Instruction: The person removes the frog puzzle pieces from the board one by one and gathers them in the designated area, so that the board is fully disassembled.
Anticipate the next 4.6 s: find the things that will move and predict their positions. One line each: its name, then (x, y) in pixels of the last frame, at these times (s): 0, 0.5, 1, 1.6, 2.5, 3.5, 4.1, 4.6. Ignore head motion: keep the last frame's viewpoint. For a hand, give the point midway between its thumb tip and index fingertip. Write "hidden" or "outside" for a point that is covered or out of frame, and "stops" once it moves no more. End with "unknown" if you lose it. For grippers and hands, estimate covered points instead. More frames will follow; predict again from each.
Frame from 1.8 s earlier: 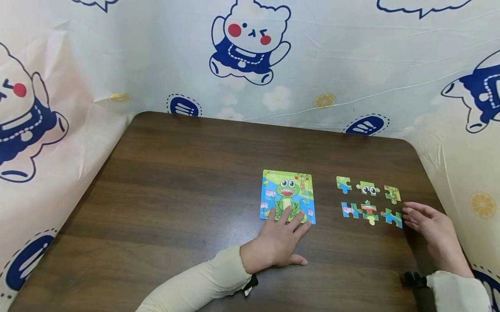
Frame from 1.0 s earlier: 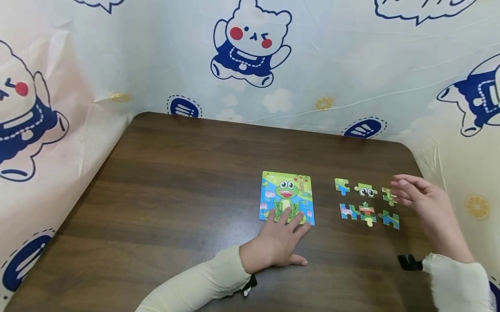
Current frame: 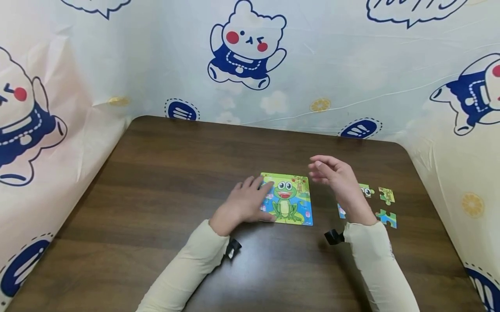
blue puzzle piece with pink lotus and top tab: (270, 209) (270, 209) (270, 209) (270, 209) (267, 208) (276, 198) (283, 181) (291, 169)
left hand: (269, 202) (255, 198) stops
right hand: (307, 160) (292, 157) (280, 174) (266, 194) (264, 199) (270, 188) (277, 170) (287, 158)

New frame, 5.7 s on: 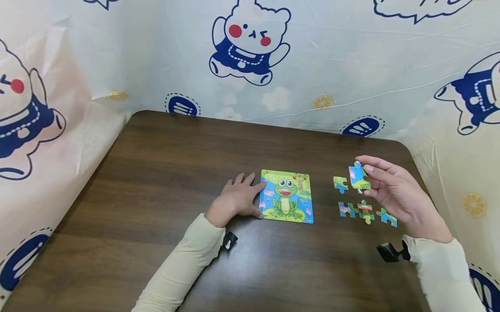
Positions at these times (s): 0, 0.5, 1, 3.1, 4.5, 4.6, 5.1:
blue puzzle piece with pink lotus and top tab: (358, 177) (372, 180) (368, 198) (345, 227) stops
right hand: (355, 164) (369, 166) (366, 187) (377, 182) (313, 149) (311, 151) (292, 176)

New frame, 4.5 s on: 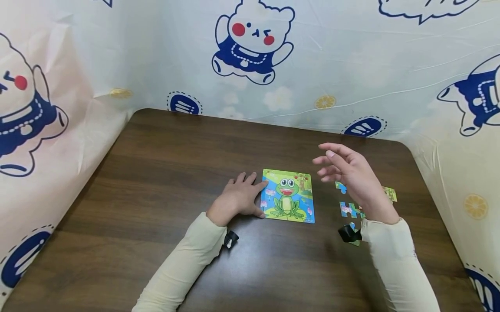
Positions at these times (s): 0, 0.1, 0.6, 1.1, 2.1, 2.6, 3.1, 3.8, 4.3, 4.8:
right hand: (315, 149) (314, 151) (294, 175) (286, 190) (282, 196) (282, 198) (282, 197) (281, 201) stops

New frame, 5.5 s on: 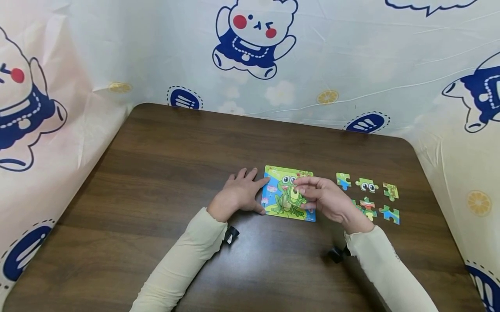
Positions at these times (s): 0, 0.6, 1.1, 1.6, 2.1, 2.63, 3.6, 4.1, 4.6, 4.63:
green frog belly puzzle piece: (295, 196) (315, 175) (318, 177) (334, 177) (383, 181) (398, 187) (395, 196) (385, 218) (378, 227) (378, 228)
right hand: (289, 187) (307, 163) (310, 161) (330, 165) (381, 171) (397, 176) (396, 187) (385, 207) (378, 216) (378, 216)

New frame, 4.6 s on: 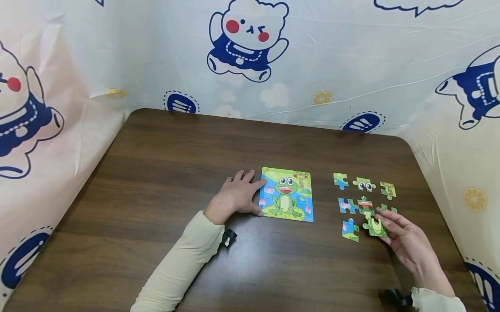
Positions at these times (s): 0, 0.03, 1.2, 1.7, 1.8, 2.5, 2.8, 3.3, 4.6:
green frog belly puzzle piece: (375, 226) (375, 226) (377, 234) stops
right hand: (375, 214) (374, 215) (373, 217) (375, 218) (375, 217) (399, 190) (402, 178) (366, 161) (301, 157)

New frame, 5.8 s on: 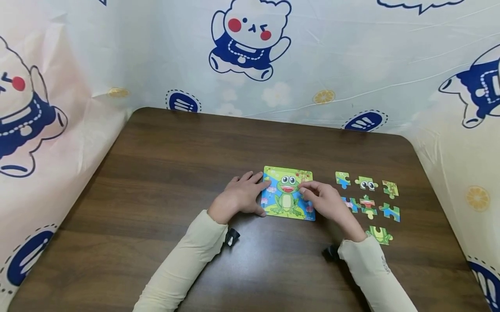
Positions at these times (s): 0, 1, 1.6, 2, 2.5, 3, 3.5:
blue and green corner puzzle piece with frog foot: (305, 208) (305, 207) (305, 206) (309, 197) (320, 188) (343, 185) (370, 185)
right hand: (292, 189) (293, 196) (292, 197) (297, 185) (308, 177) (333, 174) (360, 174)

